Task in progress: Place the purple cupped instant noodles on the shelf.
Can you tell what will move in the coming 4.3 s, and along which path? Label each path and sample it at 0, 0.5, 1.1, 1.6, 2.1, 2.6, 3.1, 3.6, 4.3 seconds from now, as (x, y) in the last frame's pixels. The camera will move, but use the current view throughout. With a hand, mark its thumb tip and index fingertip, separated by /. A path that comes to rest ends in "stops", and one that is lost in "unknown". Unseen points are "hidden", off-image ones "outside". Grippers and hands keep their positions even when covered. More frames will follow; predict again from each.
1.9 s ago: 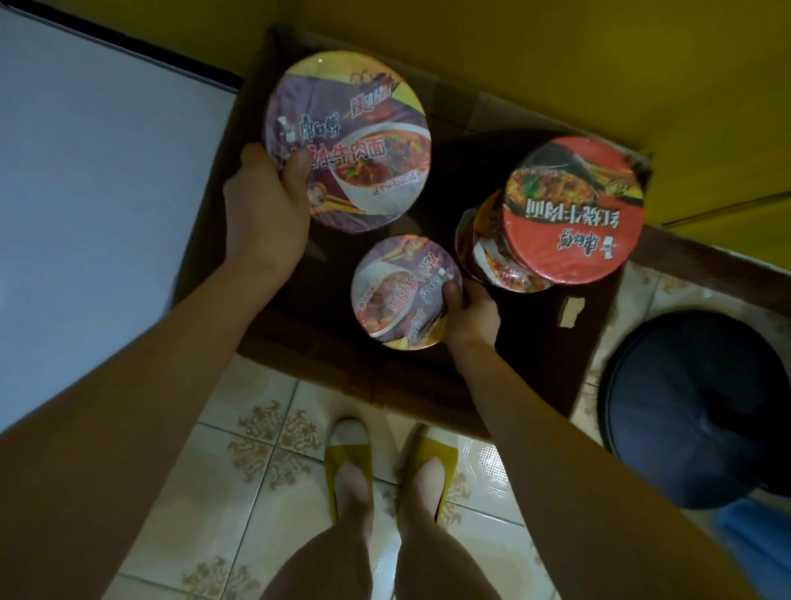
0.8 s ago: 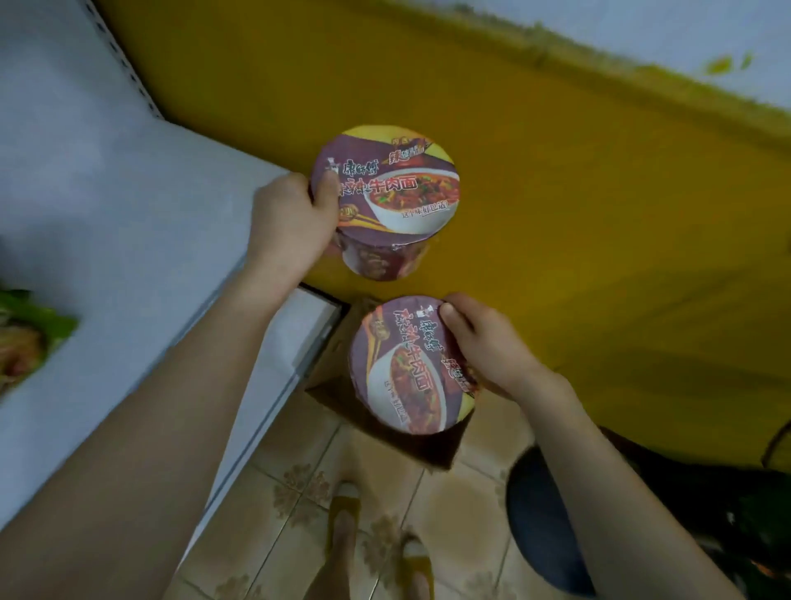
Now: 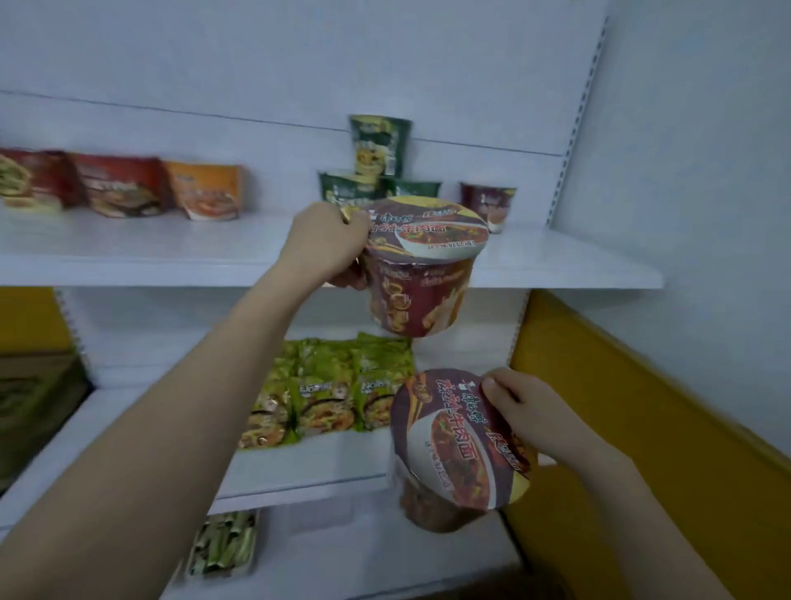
purple instant noodle cup: (420, 264) (132, 180) (307, 147) (493, 128) (507, 131) (512, 134) (506, 142) (522, 165) (522, 171)
purple instant noodle cup: (457, 448) (199, 398) (332, 310) (537, 239) (556, 223) (553, 214) (537, 211) stops
left hand: (366, 213)/(363, 262) outside/(9, 158) (226, 89)/(228, 116) (456, 82)/(458, 100) (481, 97)/(483, 111) (492, 102)/(495, 114) (486, 109)/(489, 120) (500, 135)/(502, 144) (513, 118)/(494, 143)
right hand: (480, 374)/(472, 391) (231, 308)/(247, 336) (362, 232)/(376, 264) (558, 183)/(554, 206) (578, 189)/(578, 207) (571, 189)/(570, 201) (548, 190)/(551, 197) (577, 198)/(574, 207) (577, 208)/(578, 215)

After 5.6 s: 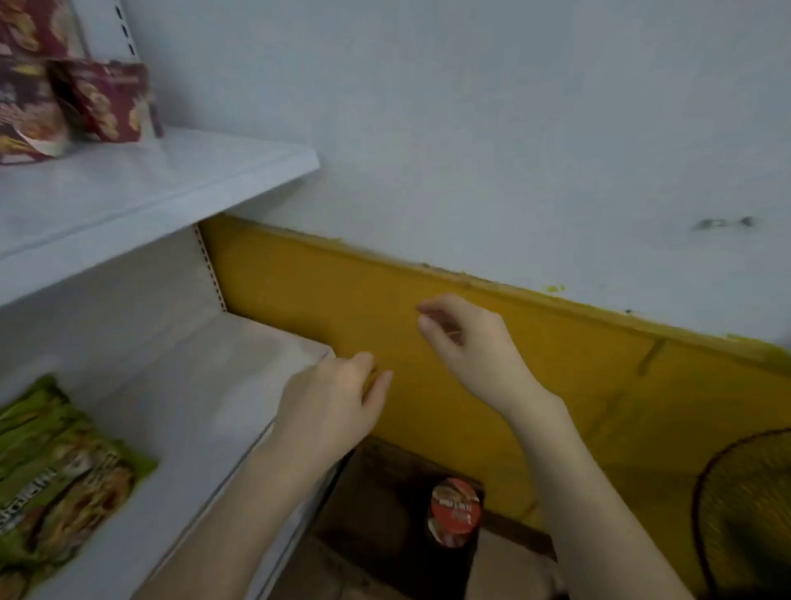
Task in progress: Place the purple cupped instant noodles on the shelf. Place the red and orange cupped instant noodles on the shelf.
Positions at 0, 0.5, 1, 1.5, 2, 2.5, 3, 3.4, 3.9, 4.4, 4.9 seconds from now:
red instant noodle cup: (455, 508) (455, 508) (455, 508) (454, 504) (459, 508) (463, 494) (451, 475) (435, 432) (411, 374) outside hidden
orange instant noodle cup: hidden hidden (432, 508) (432, 508) (437, 521) (445, 520) (419, 504) (380, 478) (345, 512) hidden hidden
left hand: (397, 362)/(376, 373) (412, 476)/(407, 488) (408, 513)/(404, 523) (420, 523)/(420, 530) (434, 516)/(431, 518) (436, 518)/(435, 519) (397, 512)/(394, 512) (351, 494)/(350, 497) (292, 504)/(296, 518) outside unknown
right hand: (420, 316)/(413, 305) (484, 439)/(481, 431) (472, 510)/(467, 517) (465, 519)/(457, 528) (473, 521)/(469, 527) (481, 506)/(476, 508) (469, 483)/(463, 491) (458, 440)/(449, 448) (455, 375)/(445, 385) (86, 463)/(83, 512) unknown

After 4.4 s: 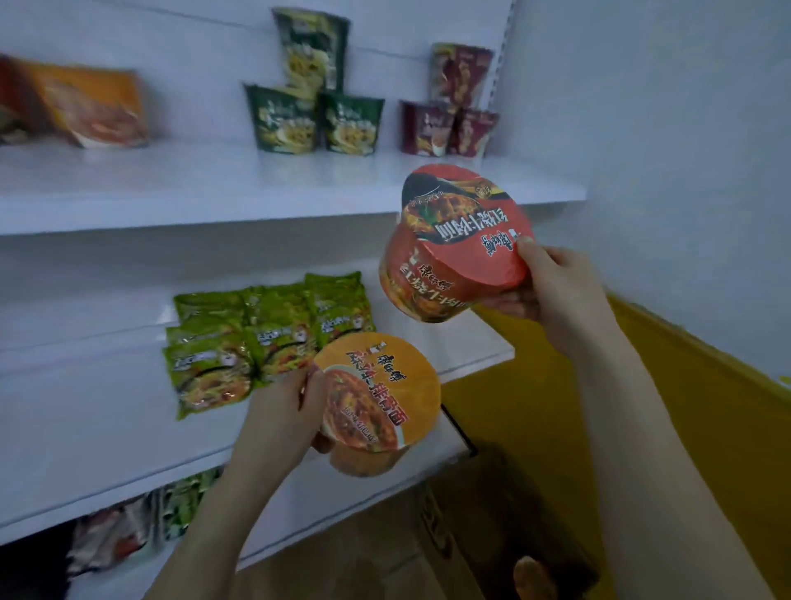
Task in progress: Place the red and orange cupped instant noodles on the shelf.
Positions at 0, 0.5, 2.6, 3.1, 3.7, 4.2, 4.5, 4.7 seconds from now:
red instant noodle cup: (455, 242) outside outside outside stops
orange instant noodle cup: (373, 401) outside outside outside (146, 78) (201, 123) (202, 125) (189, 114)
left hand: (321, 365)/(317, 402) outside outside outside (16, 41)/(45, 93) (137, 165)/(141, 175) (141, 164)/(143, 170) (139, 162)/(144, 168)
right hand: (518, 236)/(500, 255) (6, 49)/(28, 102) outside outside (176, 24)/(182, 40) (233, 79)/(236, 87) (236, 81)/(237, 95) (180, 44)/(192, 60)

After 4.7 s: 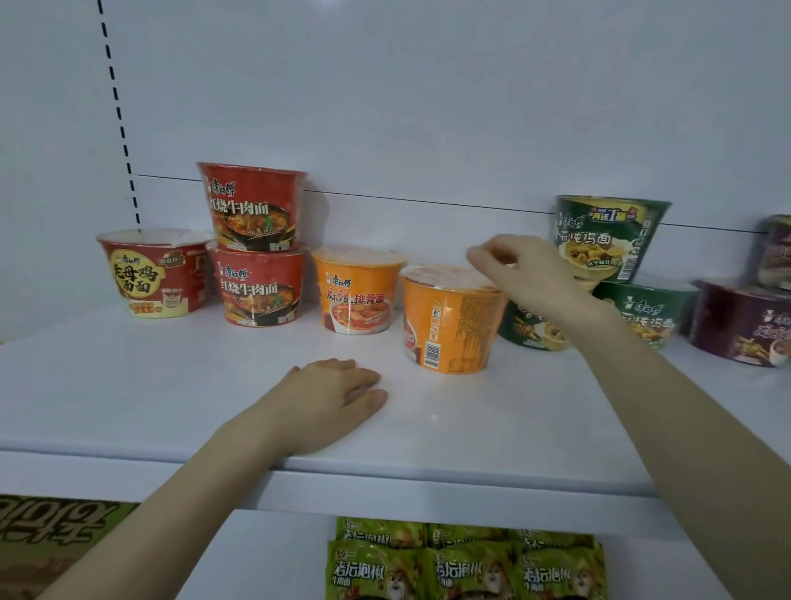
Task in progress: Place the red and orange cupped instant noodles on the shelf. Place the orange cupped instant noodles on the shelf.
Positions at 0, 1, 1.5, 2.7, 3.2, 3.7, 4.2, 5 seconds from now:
orange instant noodle cup: (451, 319) (444, 297) (445, 306) stops
right hand: (467, 248)/(469, 259) (452, 285)/(446, 267) (452, 268)/(454, 243) unknown

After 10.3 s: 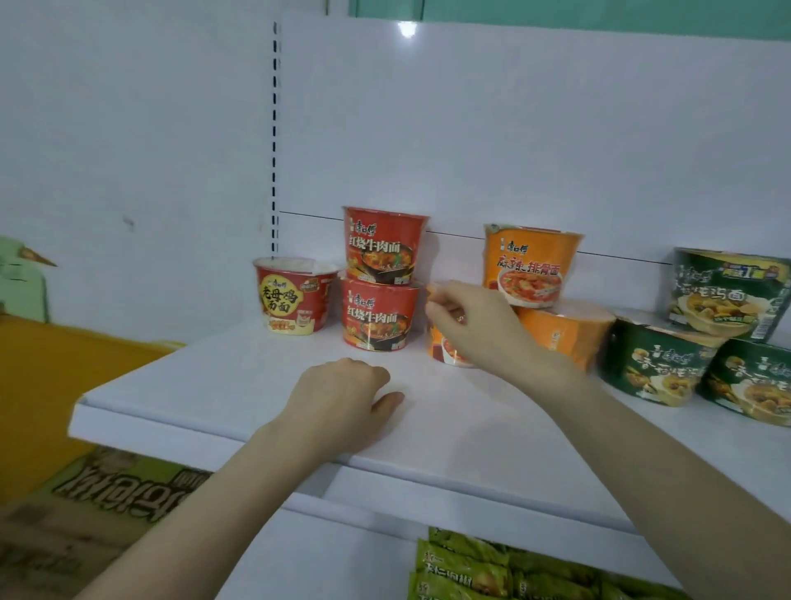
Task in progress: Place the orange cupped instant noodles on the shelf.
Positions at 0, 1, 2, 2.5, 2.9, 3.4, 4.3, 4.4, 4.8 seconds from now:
left hand: (405, 380)/(388, 369) (260, 270)/(273, 256) (317, 353)/(326, 335) (372, 335)/(355, 294) (374, 338)/(355, 298) (374, 338)/(355, 297) (370, 336)/(352, 300) stops
right hand: (428, 299)/(425, 305) (298, 281)/(304, 258) (376, 221)/(384, 210) (387, 224)/(407, 204) (385, 220)/(405, 207) (395, 223)/(402, 219) (398, 219)/(403, 213) (399, 219)/(404, 214) (398, 220)/(409, 205)

